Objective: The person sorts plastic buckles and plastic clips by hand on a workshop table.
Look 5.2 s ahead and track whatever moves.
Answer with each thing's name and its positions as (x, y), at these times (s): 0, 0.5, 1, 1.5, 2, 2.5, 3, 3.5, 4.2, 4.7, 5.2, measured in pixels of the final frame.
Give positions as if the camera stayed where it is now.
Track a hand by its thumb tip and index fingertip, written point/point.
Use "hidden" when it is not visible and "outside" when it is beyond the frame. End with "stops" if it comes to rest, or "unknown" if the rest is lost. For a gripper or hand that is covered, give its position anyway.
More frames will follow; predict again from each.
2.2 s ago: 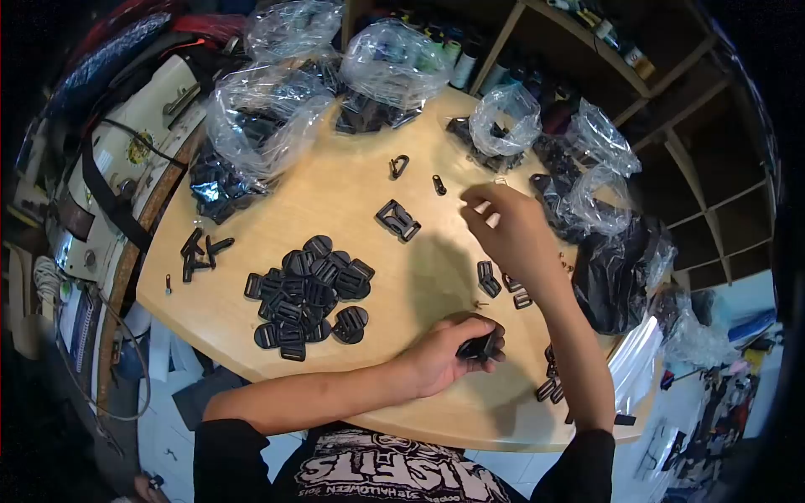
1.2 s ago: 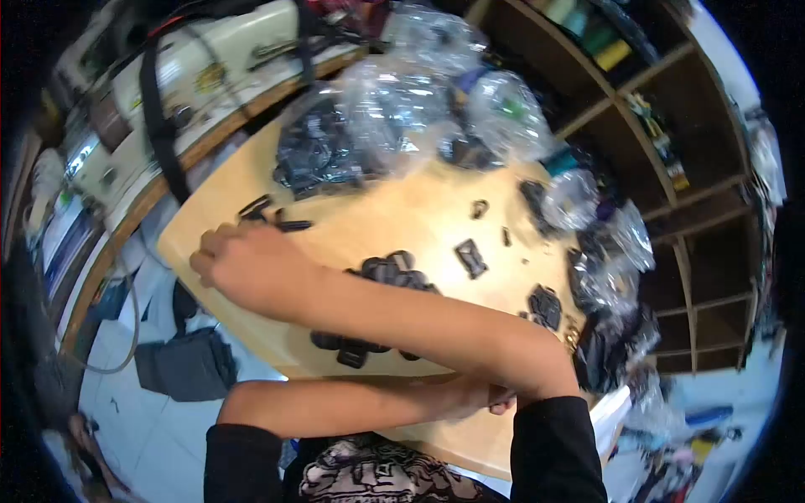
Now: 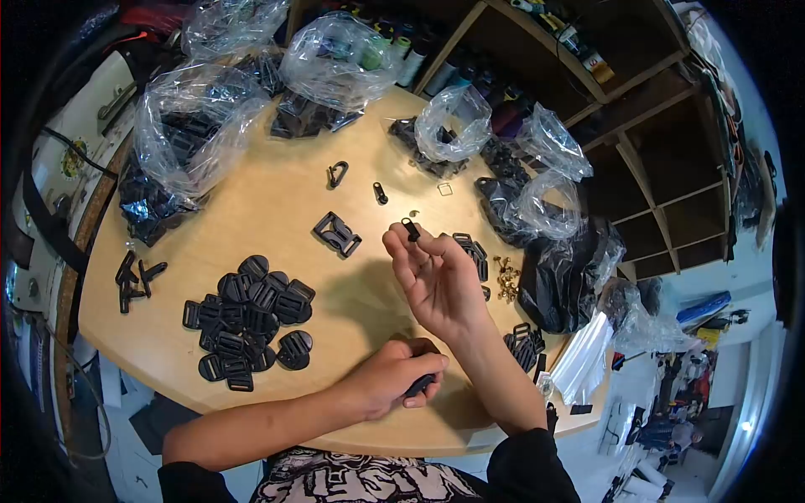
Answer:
small black zipper pull: (410, 229) (402, 232) (387, 240) (354, 265) (288, 242) (239, 225) stops
bunch of black plastic clips and rings: (420, 384) (419, 384) (418, 385) (418, 388) (420, 393) (421, 375) (395, 335) (389, 333) (405, 371) (406, 380) (406, 379)
black toothed strap buckle: hidden hidden hidden hidden hidden hidden hidden (482, 322) (336, 228) (279, 196) (325, 129)
left hand: (446, 357)/(439, 374) (446, 356)/(439, 372) (447, 358)/(438, 374) (444, 362)/(442, 372) (446, 369)/(439, 384) (440, 350)/(436, 368) (389, 304)/(419, 317) (386, 300)/(414, 314) (417, 335)/(425, 362) (426, 346)/(428, 370) (423, 346)/(428, 370)
right hand: (423, 237)/(407, 228) (413, 243)/(389, 220) (401, 252)/(375, 228) (356, 286)/(347, 249) (256, 237)/(244, 226) (332, 223)/(317, 196) (403, 359)/(398, 314) (507, 311)/(460, 291) (324, 242)/(340, 201) (268, 212)/(275, 178) (323, 122)/(322, 107)

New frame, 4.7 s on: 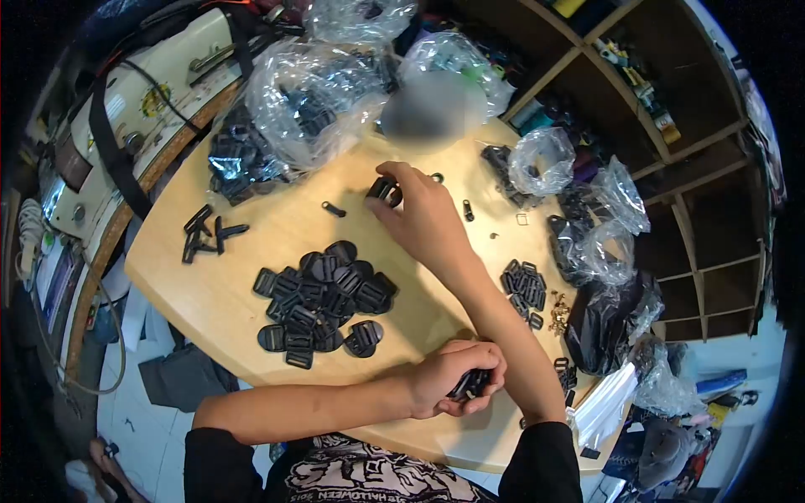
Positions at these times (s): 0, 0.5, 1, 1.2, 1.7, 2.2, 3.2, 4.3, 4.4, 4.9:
bunch of black plastic clips and rings: (470, 384) (469, 383) (461, 339) (458, 328) (455, 336) (449, 333) (453, 341) (456, 345) stops
black toothed strap buckle: (385, 191) (446, 141) (392, 89) hidden hidden hidden hidden hidden hidden hidden
small round black cord stoppers: hidden hidden hidden hidden hidden hidden (543, 338) (571, 309) (569, 302) (621, 265)
left hand: (495, 356)/(492, 378) (493, 355)/(491, 378) (462, 305)/(496, 322) (453, 295)/(492, 300) (458, 303)/(500, 298) (457, 299)/(495, 292) (461, 305)/(498, 313) (466, 311)/(506, 313) stops
right hand: (372, 203)/(385, 174) (449, 136)/(444, 121) (409, 100)/(409, 87) (489, 295)/(482, 263) (493, 347)/(495, 315) (487, 370)/(488, 336) (555, 340)/(539, 320) (581, 322)/(570, 296) (581, 306)/(569, 287) (631, 271)/(623, 260)

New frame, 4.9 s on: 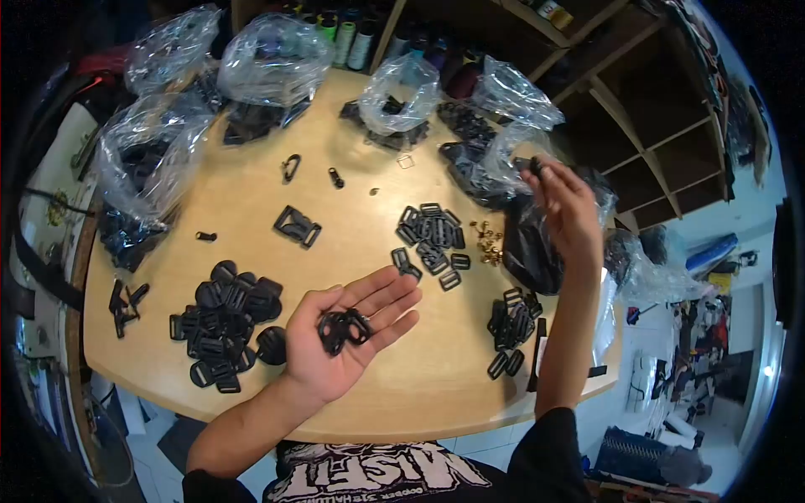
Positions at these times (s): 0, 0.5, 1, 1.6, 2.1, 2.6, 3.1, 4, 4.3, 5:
small round black cord stoppers: (533, 167) (525, 140) hidden hidden hidden hidden hidden hidden hidden hidden
left hand: (333, 288)/(390, 270) (333, 290)/(395, 270) (327, 284)/(391, 264) (325, 286)/(389, 263) (319, 285)/(384, 257) (315, 284)/(385, 251) (324, 285)/(388, 255) (329, 289)/(392, 261) (335, 292)/(389, 265) (338, 293)/(399, 265)
right hand: (547, 170)/(536, 161) (528, 138)/(524, 138) (528, 75)/(530, 77) (522, 72)/(526, 78) (391, 306)/(371, 278) (367, 327)/(348, 300) (370, 326)/(356, 302) (368, 340)/(361, 312) (378, 344)/(376, 319) (507, 231)/(512, 214)

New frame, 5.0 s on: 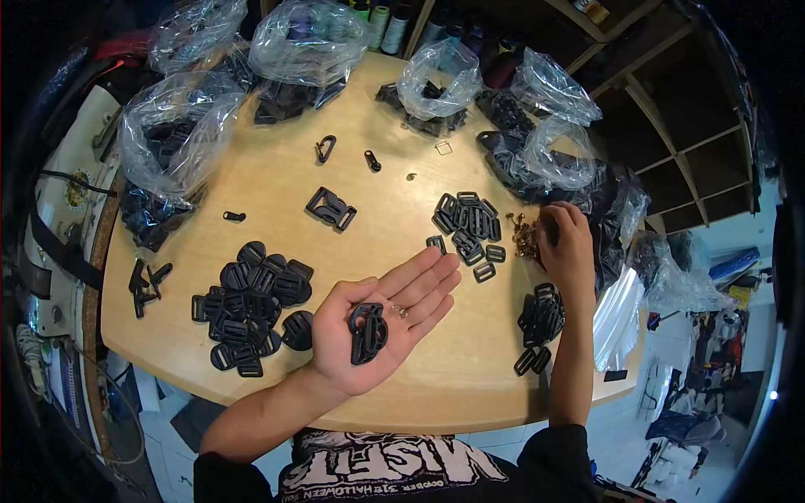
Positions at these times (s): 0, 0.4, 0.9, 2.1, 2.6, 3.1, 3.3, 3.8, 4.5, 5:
bunch of black plastic clips and rings: (366, 332) (367, 333) (369, 333) (421, 361) (610, 182) hidden hidden hidden hidden hidden
tiny metal clip: (401, 311) (399, 309) (389, 308) (401, 312) (403, 317) (410, 264) (413, 242) (420, 188) (388, 119) hidden
left hand: (375, 280)/(438, 254) (373, 280)/(432, 251) (367, 274)/(429, 251) (377, 283)/(428, 252) (396, 306)/(427, 256) (422, 317)/(426, 249) (404, 323)/(419, 248) (392, 305)/(409, 243) (389, 323)/(409, 243) (406, 324)/(437, 265)
right hand: (543, 225)/(549, 209) (370, 381)/(385, 331) (381, 356)/(387, 313) (412, 379)/(418, 327) (610, 185)/(608, 164) (523, 221)/(516, 192) (416, 336)/(402, 295) (428, 207)/(429, 190) (392, 126)/(391, 118) (667, 229)/(669, 227)

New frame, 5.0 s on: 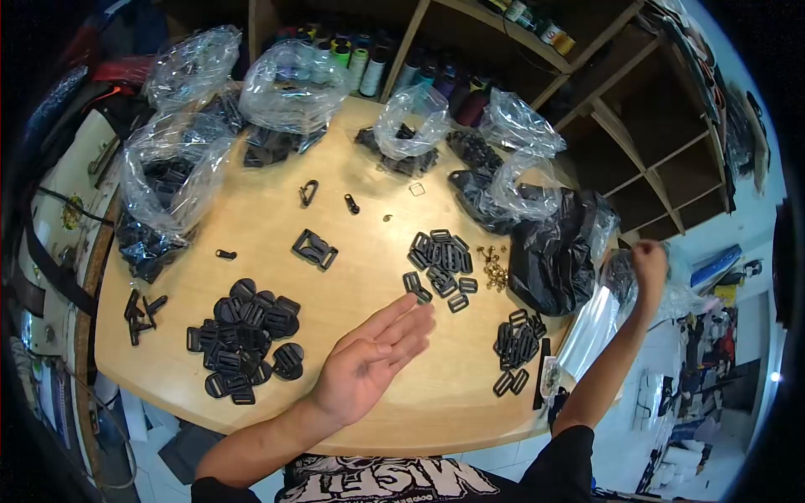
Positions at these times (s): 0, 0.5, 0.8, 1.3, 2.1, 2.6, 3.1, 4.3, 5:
handful of black buckles and hooks: hidden hidden hidden hidden (564, 326) (400, 379) (408, 373) (414, 345) (414, 345)
black plastic cam buckle: hidden hidden hidden hidden hidden hidden hidden (453, 354) (343, 369)
left hand: (386, 349)/(412, 298) (401, 349)/(428, 335) (430, 370)/(448, 351) (460, 351)/(474, 336) (381, 362)/(386, 353) (400, 397)/(396, 351) (390, 392)/(395, 355) (371, 374)/(388, 350) (324, 369)/(331, 359)
right hand: (637, 244)/(639, 243) (562, 242)/(559, 230) (548, 240)/(547, 229) (554, 233)/(554, 224) (555, 345)/(555, 330) (417, 392)/(413, 362) (400, 413)/(421, 350) (448, 375)/(468, 334) (352, 388)/(336, 347)

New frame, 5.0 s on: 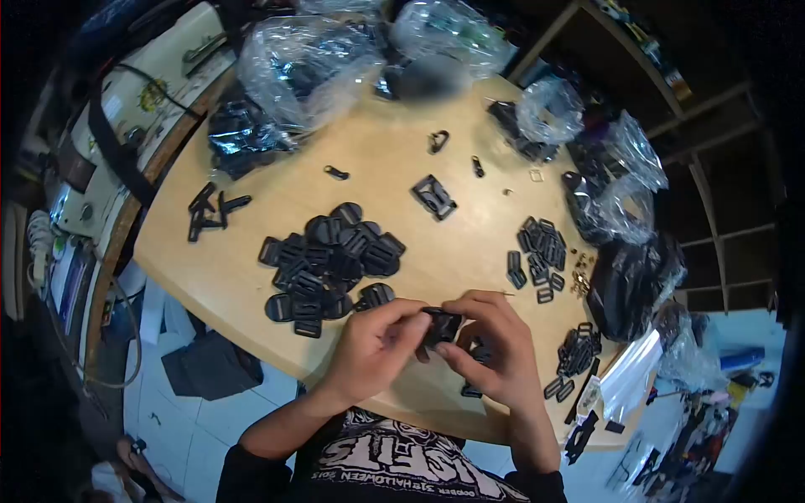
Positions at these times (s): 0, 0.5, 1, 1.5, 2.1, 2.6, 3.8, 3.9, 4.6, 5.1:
black plastic cam buckle: (444, 326) (497, 320) (522, 316) (410, 83) hidden hidden hidden hidden hidden hidden
rounded black ladder-lock buckle: (430, 327) (473, 313) (471, 318) (410, 348) (431, 300) (483, 321) hidden hidden hidden hidden
wide black side-release buckle: (481, 353) (481, 353) (481, 353) (481, 353) (481, 353) (481, 353) (513, 347) (517, 348) (486, 325) (475, 335)
narrow black side-release buckle: (473, 387) (473, 387) (473, 387) (473, 387) (473, 387) (473, 387) (473, 387) (473, 387) (475, 374) (506, 361)
left hand: (424, 321)/(431, 313) (462, 325)/(470, 307) (464, 320)/(469, 313) (406, 354)/(401, 344) (417, 306)/(425, 298) (473, 346)/(465, 344) (493, 367)/(517, 332) (497, 369)/(523, 332) (472, 350)/(488, 314) (471, 348)/(470, 324)
right hand: (444, 348)/(448, 301) (486, 339)/(483, 306) (522, 335)/(527, 292) (406, 105)/(418, 67) (473, 287)/(463, 250) (492, 337)/(492, 310) (529, 377)/(559, 332) (530, 375)/(559, 331) (481, 404)/(493, 378) (530, 370)/(538, 362)

